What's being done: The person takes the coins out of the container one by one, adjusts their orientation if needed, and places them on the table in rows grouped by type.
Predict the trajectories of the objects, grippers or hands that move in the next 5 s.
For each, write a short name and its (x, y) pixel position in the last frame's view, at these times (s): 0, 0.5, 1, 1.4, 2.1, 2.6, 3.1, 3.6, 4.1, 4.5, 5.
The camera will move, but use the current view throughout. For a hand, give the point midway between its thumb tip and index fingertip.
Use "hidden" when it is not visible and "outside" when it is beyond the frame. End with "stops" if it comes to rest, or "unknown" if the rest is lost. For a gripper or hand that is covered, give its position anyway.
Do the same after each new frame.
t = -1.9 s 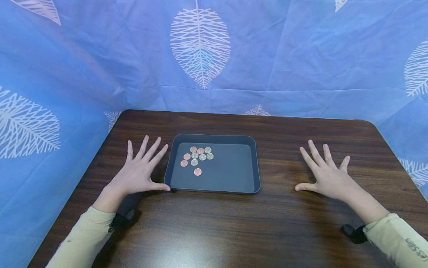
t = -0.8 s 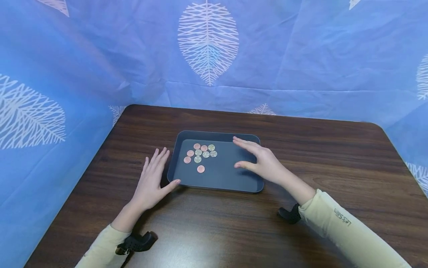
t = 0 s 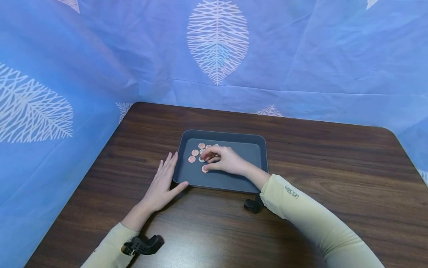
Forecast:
copper coin: (205, 169) (205, 169) (205, 170) (206, 170) (208, 167) (209, 165) (210, 165) (213, 162) (216, 159) (219, 157) (257, 142)
right hand: (208, 162) (208, 167) (208, 169) (209, 172) (209, 169) (210, 170) (214, 166) (214, 162) (214, 161) (223, 158) (261, 143)

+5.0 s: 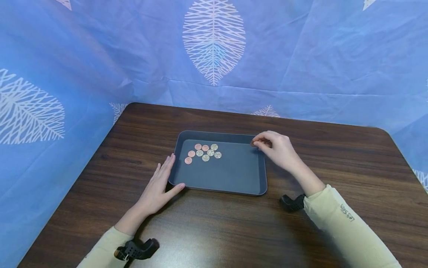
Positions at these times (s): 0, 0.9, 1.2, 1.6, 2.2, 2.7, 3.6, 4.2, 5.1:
copper coin: (254, 143) (273, 157) stops
right hand: (258, 143) (277, 155) (277, 156) (278, 156) (279, 152) (252, 140) (221, 150) (220, 155) (221, 159)

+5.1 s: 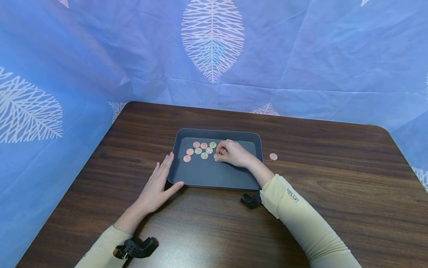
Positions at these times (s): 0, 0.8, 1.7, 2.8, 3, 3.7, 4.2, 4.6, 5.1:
pale gold coin: (217, 157) (217, 158) (218, 158) (270, 153) (275, 164) (274, 168) stops
right hand: (221, 157) (221, 159) (222, 159) (273, 151) (278, 160) (277, 167) (278, 168) (277, 168) (270, 156)

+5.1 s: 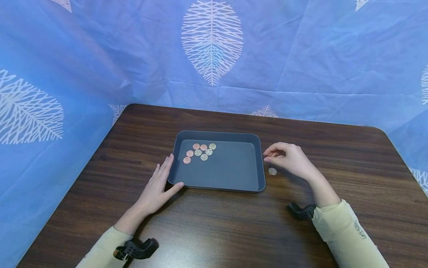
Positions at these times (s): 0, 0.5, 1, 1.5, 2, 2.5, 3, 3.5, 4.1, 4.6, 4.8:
pale gold coin: (204, 157) (204, 157) (204, 157) (204, 157) (204, 159) (206, 160) (206, 153) (210, 153) (225, 149) (254, 151) (269, 155)
right hand: (269, 157) (225, 149) (205, 155) (206, 157) (208, 160) (210, 160) (212, 153) (214, 149) (229, 147) (257, 150) (271, 154)

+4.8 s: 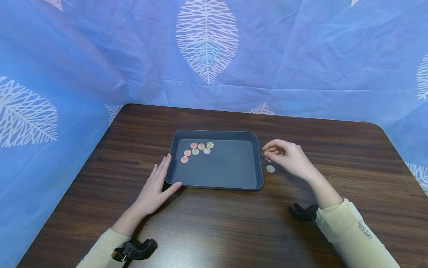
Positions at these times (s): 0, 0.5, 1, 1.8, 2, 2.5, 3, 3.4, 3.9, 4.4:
pale gold coin: (266, 153) (280, 167) (281, 168) stops
right hand: (268, 153) (282, 166) (284, 169) (284, 170) (283, 171) (280, 167) (243, 151) (207, 142) (207, 144) (210, 151)

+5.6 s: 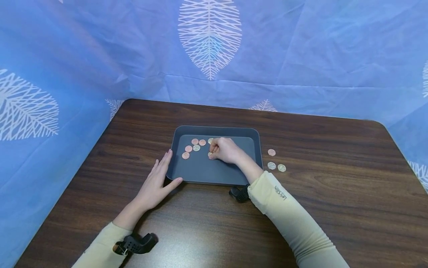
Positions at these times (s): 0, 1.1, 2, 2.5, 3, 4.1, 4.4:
pale gold coin: (211, 154) (207, 157) (210, 157) (225, 146) (268, 148) (294, 168) (294, 168)
right hand: (214, 156) (212, 158) (212, 158) (227, 147) (271, 148) (298, 168) (297, 168)

